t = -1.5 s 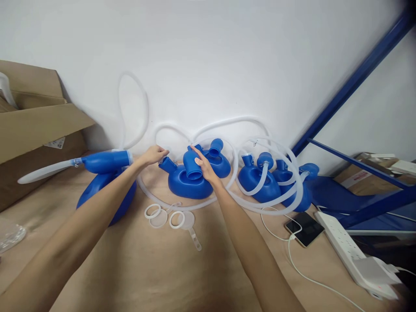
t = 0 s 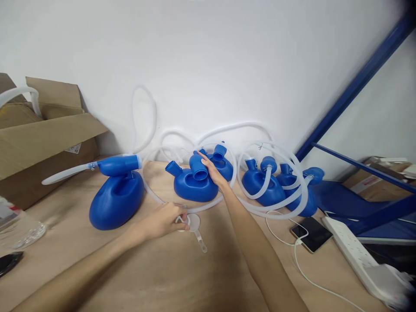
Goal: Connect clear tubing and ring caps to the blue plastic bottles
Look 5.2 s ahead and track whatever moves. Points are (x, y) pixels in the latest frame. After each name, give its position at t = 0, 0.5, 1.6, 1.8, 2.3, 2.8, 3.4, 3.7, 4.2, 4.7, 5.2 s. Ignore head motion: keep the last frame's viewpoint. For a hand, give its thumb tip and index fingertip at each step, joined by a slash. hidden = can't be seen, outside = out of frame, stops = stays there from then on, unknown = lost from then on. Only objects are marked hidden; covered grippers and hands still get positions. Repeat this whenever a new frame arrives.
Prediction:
blue funnel attachment: (119, 165) (119, 165) (120, 164) (139, 170) (155, 174) (155, 169) (158, 165) (154, 174) (164, 182) (164, 189) (149, 172)
blue plastic bottle with funnel: (195, 184) (192, 184) (187, 178) (185, 173) stops
white plastic ring: (184, 220) (174, 225) stops
translucent cap with strap: (140, 161) (140, 161) (143, 163) (159, 167) (171, 168) (192, 167) (200, 178) (196, 205) (183, 224) stops
white plastic ring: hidden hidden hidden hidden hidden (173, 163) (176, 156) (173, 171) (183, 180) (184, 188) (190, 215)
left hand: (189, 221)/(183, 220) (180, 177)/(177, 162) (131, 170)/(123, 159) (147, 176)/(143, 163) (156, 181)/(158, 167) (162, 177)/(160, 158) (169, 173)/(162, 157) (162, 184)/(162, 163) (167, 193)/(170, 170) (163, 200)/(172, 178) (156, 182)/(155, 162)
right hand: (202, 158)/(197, 150) (203, 158)/(195, 157) (193, 173)/(208, 159) (178, 179)/(180, 167) (164, 161)/(165, 167) (184, 168)/(185, 162) (182, 173)/(183, 168) (203, 204)/(196, 204) (180, 194)/(182, 184) (178, 203)/(188, 204) (189, 227)/(194, 221)

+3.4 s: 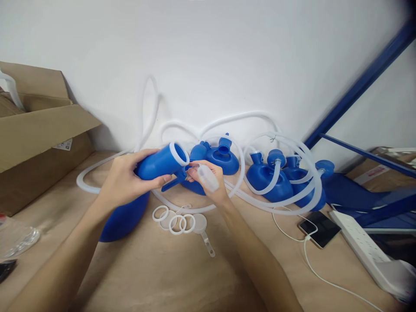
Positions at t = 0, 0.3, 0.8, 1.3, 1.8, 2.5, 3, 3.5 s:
blue funnel attachment: (159, 164) (154, 173) (165, 182) (166, 190) (148, 171) (201, 161) (194, 162) (199, 162)
translucent cap with strap: (208, 178) (203, 206) (190, 229) stops
white plastic ring: (179, 153) (176, 170) (187, 179) (190, 189) (196, 216) (184, 221) stops
left hand: (172, 174)/(163, 154) (165, 185)/(163, 161) (170, 194)/(172, 168) (167, 202)/(175, 177) (157, 182)/(155, 160) (167, 170)/(159, 161) (160, 154)/(164, 171) (160, 154)/(159, 165)
right hand: (187, 172)/(187, 166) (209, 203)/(202, 203) (185, 196)/(187, 184) (185, 208)/(195, 207) (196, 229)/(201, 223) (202, 168)/(209, 152) (191, 177)/(204, 150) (198, 177)/(208, 151)

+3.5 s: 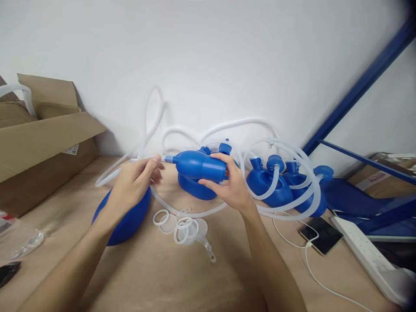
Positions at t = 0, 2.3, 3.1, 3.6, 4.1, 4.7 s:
blue plastic bottle: (126, 217) hidden (112, 219) (122, 218) (131, 217) (136, 216)
blue funnel attachment: (199, 166) (194, 223) (136, 180) (133, 177) (135, 177) (140, 178)
clear corrugated tube: (161, 113) (155, 119) (155, 119) (155, 119) (155, 119) (152, 127)
right hand: (198, 180)/(208, 156) (190, 231)/(181, 199) (129, 191)/(154, 172) unknown

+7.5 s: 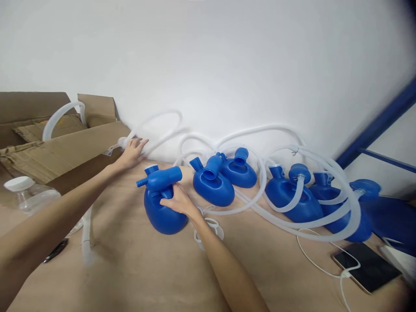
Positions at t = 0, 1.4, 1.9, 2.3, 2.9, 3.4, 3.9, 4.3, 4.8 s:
blue plastic bottle: (165, 209) (159, 214) (158, 215) (158, 217) (155, 218) (155, 222) (127, 192) (120, 194) (120, 194)
blue funnel attachment: (162, 179) (154, 184) (154, 184) (154, 185) (151, 187) (151, 189) (129, 165) (113, 166) (113, 166)
clear corrugated tube: (162, 137) (142, 162) stops
white plastic ring: (151, 166) (141, 171) (141, 171) (138, 172) (138, 172) (131, 160) (78, 177) (167, 220) (193, 226)
left hand: (149, 155)/(148, 146) (152, 169)/(146, 175) (152, 171)/(145, 173) (149, 172)/(139, 176) (152, 172)/(144, 175) (143, 158)/(126, 162) (92, 182)/(81, 192) (173, 227)/(166, 229) (214, 184)/(202, 161)
right hand: (158, 201)/(161, 185) (159, 206)/(159, 192) (159, 206)/(159, 190) (157, 208)/(156, 190) (158, 208)/(158, 193) (156, 210)/(156, 192) (123, 181)/(150, 170) (180, 211)/(178, 202) (214, 240)/(210, 218)

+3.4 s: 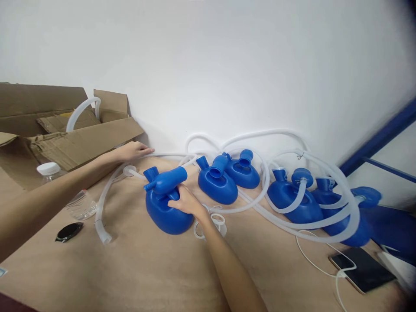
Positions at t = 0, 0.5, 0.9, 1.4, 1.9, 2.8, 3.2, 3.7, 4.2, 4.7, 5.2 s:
blue plastic bottle: (168, 210) (143, 184) (121, 180) stops
blue funnel attachment: (169, 179) (148, 158) (123, 155) stops
blue plastic bottle with funnel: (218, 184) (218, 184) (218, 184) (218, 184) (209, 187) (154, 197) (151, 193) (152, 194) (150, 190) stops
blue plastic bottle with funnel: (244, 173) (244, 173) (244, 173) (244, 173) (244, 173) (244, 173) (244, 173) (238, 171) (251, 179) (254, 197) (264, 202)
white plastic ring: (146, 153) (105, 165) (176, 211) (200, 219) stops
left hand: (156, 153)/(140, 156) (116, 170)/(105, 179) (181, 218)/(174, 220) (221, 181)/(210, 159) (205, 174)/(208, 161) (158, 165)/(160, 155) (143, 158)/(146, 155) (166, 166)/(169, 157) (193, 185)/(198, 175) (231, 173)/(235, 168) (231, 173)/(232, 174)
right hand: (165, 201)/(166, 185) (135, 174)/(159, 165) (188, 204)/(186, 196) (219, 233)/(214, 213) (226, 222)/(226, 207) (232, 217)/(230, 212) (239, 202)/(240, 196) (240, 171)/(249, 163) (254, 170)/(255, 166) (252, 187)/(249, 178) (262, 191)/(256, 179)

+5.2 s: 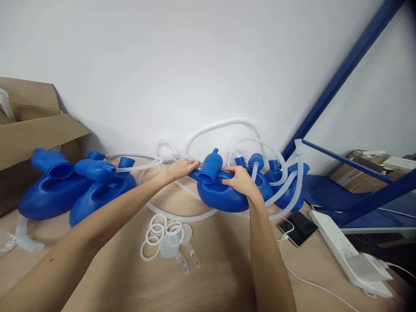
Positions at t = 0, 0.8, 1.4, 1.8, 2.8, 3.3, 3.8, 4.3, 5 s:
blue plastic bottle with funnel: (221, 191) (217, 188) (218, 189) (218, 189) (242, 197) (224, 194) (200, 200) (202, 197) (197, 196)
left hand: (195, 167)/(197, 168) (194, 159)/(191, 158) (198, 162)/(196, 158) (196, 164)/(195, 160) (195, 162)/(189, 157) (190, 169)/(183, 171) (164, 170)/(159, 182) (166, 175)/(159, 182) (164, 169)/(154, 181)
right hand: (222, 180)/(216, 169) (218, 176)/(213, 166) (217, 177)/(214, 167) (217, 177)/(213, 167) (242, 183)/(235, 172) (226, 182)/(219, 171) (203, 186)/(196, 179) (203, 188)/(195, 179) (200, 188)/(191, 177)

